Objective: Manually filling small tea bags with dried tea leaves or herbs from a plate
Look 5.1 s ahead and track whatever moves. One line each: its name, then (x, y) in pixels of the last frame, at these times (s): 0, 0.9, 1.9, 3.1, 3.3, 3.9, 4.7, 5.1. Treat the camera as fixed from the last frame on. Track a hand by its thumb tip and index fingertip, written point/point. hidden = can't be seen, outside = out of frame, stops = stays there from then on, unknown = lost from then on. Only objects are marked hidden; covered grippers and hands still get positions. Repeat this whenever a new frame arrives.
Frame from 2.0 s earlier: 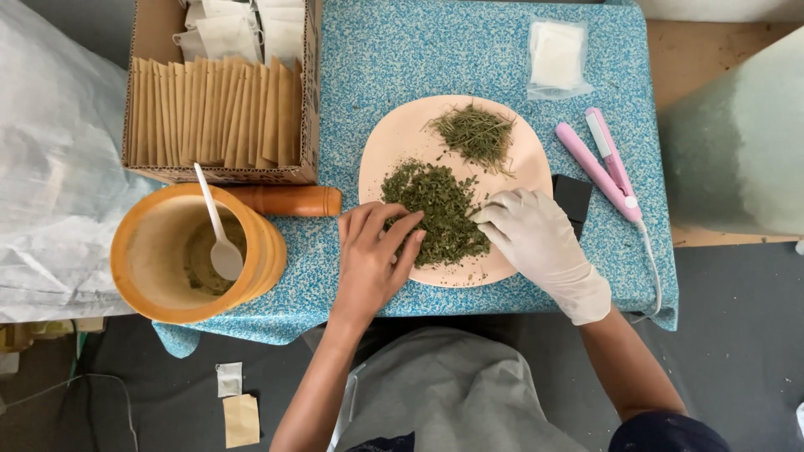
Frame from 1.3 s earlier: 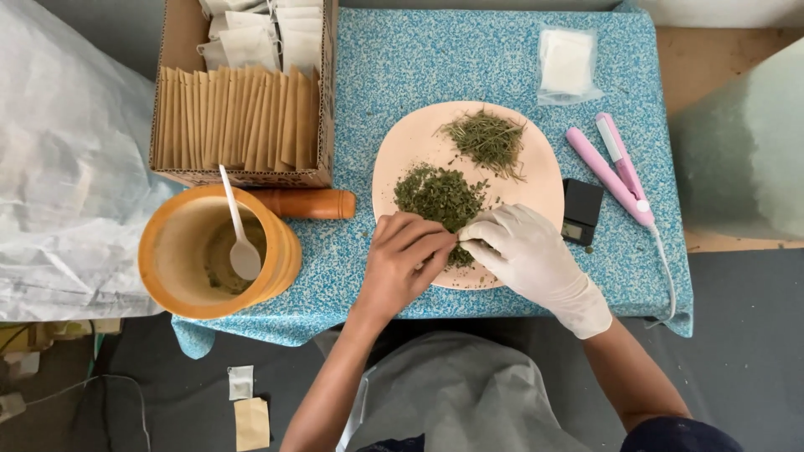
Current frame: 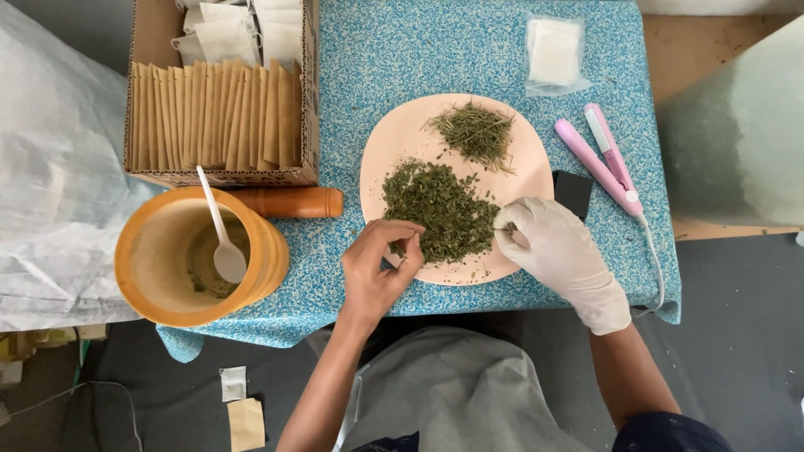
thin dried herb stem: (423, 231) (434, 230) (429, 228) (423, 228) (422, 227) (419, 221) (488, 107) (487, 103)
left hand: (412, 232)/(417, 234) (428, 236)/(420, 205) (425, 234)/(414, 204) (418, 231)/(404, 204) (411, 229)/(399, 202) (416, 226)/(396, 203) (494, 115)/(492, 100) (478, 101)/(486, 96)
right hand: (499, 228)/(507, 231) (441, 230)/(441, 229) (430, 242)/(435, 223) (424, 234)/(429, 228) (430, 235)/(432, 231) (413, 228)/(422, 217) (488, 120)/(492, 119) (490, 108)/(493, 106)

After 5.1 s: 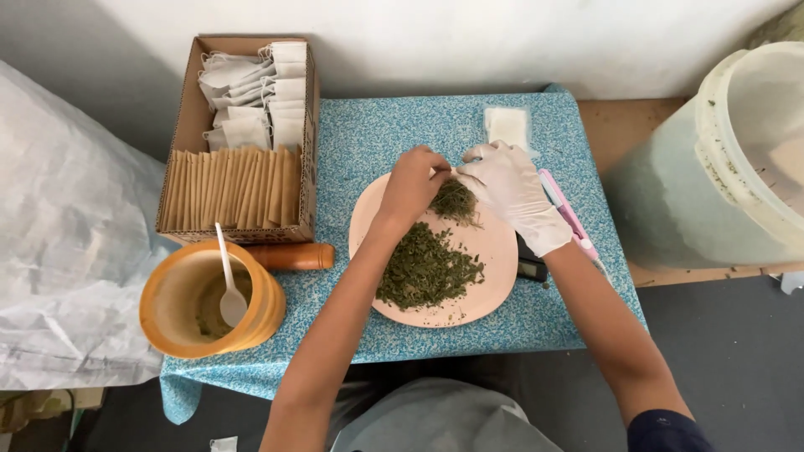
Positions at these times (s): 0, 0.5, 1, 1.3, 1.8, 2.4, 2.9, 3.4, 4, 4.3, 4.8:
thin green herb stem: hidden hidden hidden hidden (421, 276) (414, 278) (436, 268) (466, 189) hidden hidden hidden
small dried herb sprig: hidden hidden hidden hidden hidden hidden hidden hidden hidden (450, 269) (417, 274)
left hand: (444, 171)/(451, 167) (389, 241)/(402, 227) (395, 288)/(399, 277) (400, 286)/(398, 273) (398, 280)/(395, 266) (394, 279)/(400, 269) (410, 276)/(412, 276) (407, 284)/(403, 280) (402, 279)/(401, 273) (406, 282)/(404, 273) (405, 280)/(407, 275)
right hand: (457, 176)/(460, 175) (449, 242)/(449, 233) (421, 286)/(419, 271) (436, 277)/(433, 261) (430, 279)/(428, 272) (432, 278)/(433, 276) (445, 266)/(447, 264) (467, 193)/(471, 187) (462, 272)/(465, 259) (455, 274)/(453, 267) (427, 281)/(424, 278)

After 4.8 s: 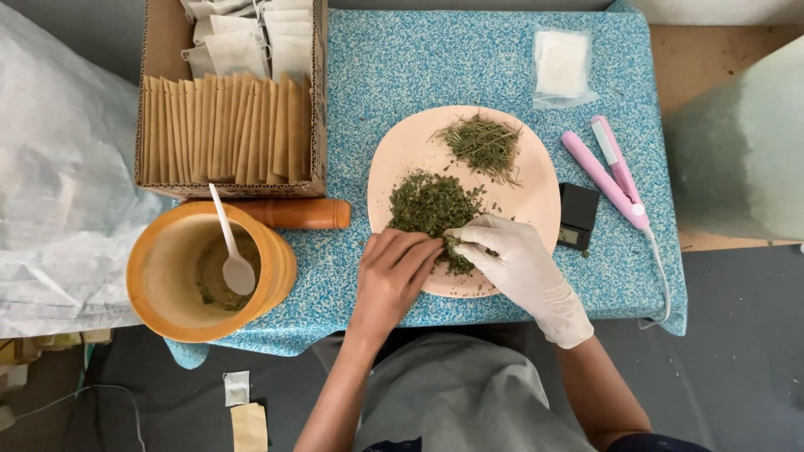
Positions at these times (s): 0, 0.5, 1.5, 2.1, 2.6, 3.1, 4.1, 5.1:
small dried herb sprig: (451, 239) (443, 248) (416, 240) (481, 129) hidden hidden hidden hidden
curved dried herb stem: hidden hidden hidden hidden hidden (475, 243) (457, 247) hidden
left hand: (438, 246)/(441, 242) (440, 258)/(444, 254) (411, 241)/(418, 239) (416, 247)/(416, 222) (442, 247)/(439, 233) (465, 253)/(470, 231) (435, 240)/(440, 241) (405, 234)/(411, 217)
right hand: (460, 245)/(456, 242) (451, 248)/(439, 245) (413, 246)/(411, 231) (485, 132)/(491, 129) (471, 260)/(478, 232) (484, 247)/(486, 241) (478, 245)/(471, 225) (450, 243)/(453, 234)

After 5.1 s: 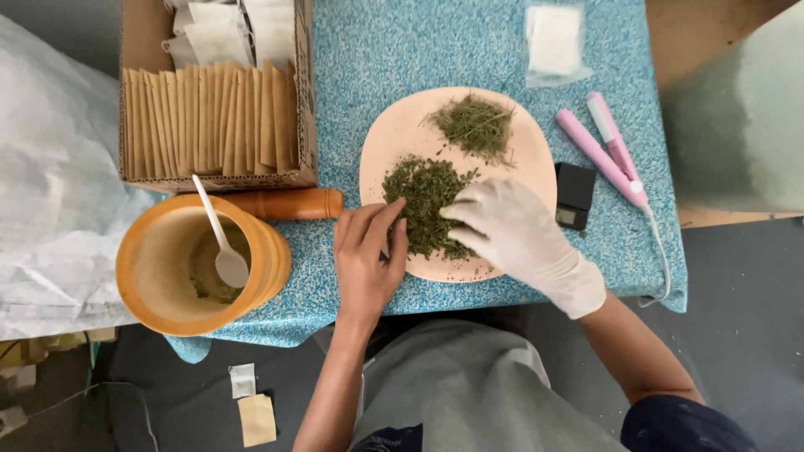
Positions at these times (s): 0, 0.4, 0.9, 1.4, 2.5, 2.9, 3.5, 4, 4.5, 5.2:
thin dried herb stem: hidden (449, 234) (447, 230) (455, 212) hidden hidden hidden hidden hidden hidden
small dried herb sprig: hidden hidden hidden hidden hidden (441, 215) (430, 220) (431, 222) (432, 227) (429, 231)
left hand: (399, 220)/(405, 202) (441, 239)/(445, 231) (430, 232)/(431, 231) (433, 231)/(429, 224) (428, 226)/(422, 214) (423, 229)/(426, 215) (412, 226)/(415, 221) (411, 224)/(415, 223) (424, 230)/(424, 228) (423, 233)/(427, 231)
right hand: (445, 228)/(448, 218) (454, 231)/(462, 230) (463, 232)/(468, 228) (454, 211)/(452, 220) (453, 179)/(460, 178) (454, 212)/(454, 210) (447, 221)/(447, 218) (447, 224)/(444, 219) (435, 226)/(431, 216) (436, 231)/(421, 205)

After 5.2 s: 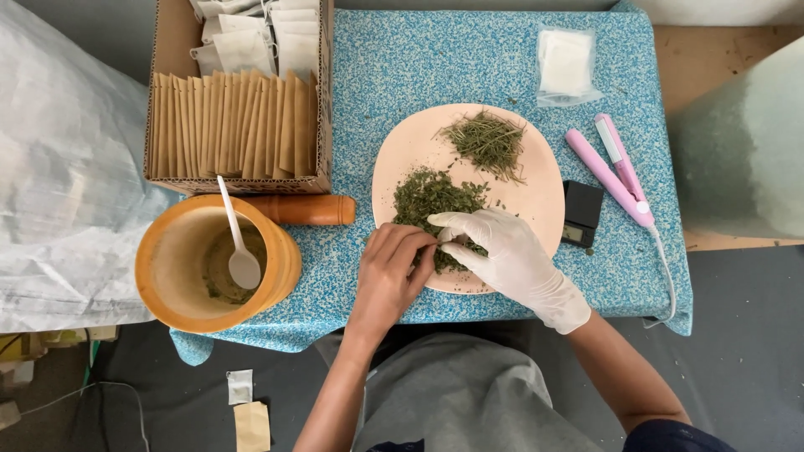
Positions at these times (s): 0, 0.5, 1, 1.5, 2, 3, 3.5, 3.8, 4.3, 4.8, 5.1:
small dried herb sprig: (438, 242) (432, 240) (432, 237) (425, 237) (502, 143) hidden hidden hidden hidden hidden hidden
short dried herb stem: hidden hidden hidden hidden hidden hidden (427, 227) (429, 232) (431, 230) (430, 230) (437, 215)
left hand: (432, 244)/(437, 242) (424, 240)/(428, 240) (420, 241)/(426, 241) (422, 244)/(426, 246) (417, 239)/(421, 233) (402, 229)/(405, 229) (420, 236)/(423, 225) (415, 235)/(420, 232) stops
right hand: (444, 243)/(432, 217) (432, 243)/(434, 234) (449, 233)/(441, 225) (429, 243)/(431, 241) (504, 146)/(506, 158) (420, 215)/(427, 206) (431, 233)/(439, 228) (436, 231)/(444, 226) (443, 231)/(442, 227) (437, 232)/(435, 227) (443, 218)/(437, 211)

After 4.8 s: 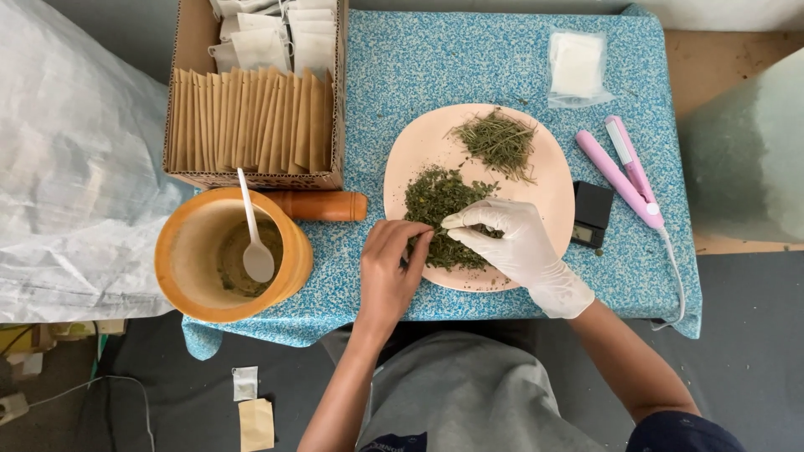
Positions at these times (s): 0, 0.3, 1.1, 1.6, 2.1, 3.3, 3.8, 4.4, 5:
short dried herb stem: (441, 227) (448, 212) (473, 201) hidden hidden hidden hidden hidden hidden
right hand: (448, 230)/(446, 224) (454, 215)/(448, 209) (484, 210)/(476, 199) (465, 222)/(457, 218) (450, 221)/(452, 219) (452, 225)/(458, 226) (453, 230)/(456, 228) (427, 240)/(435, 224) (462, 221)/(462, 219)

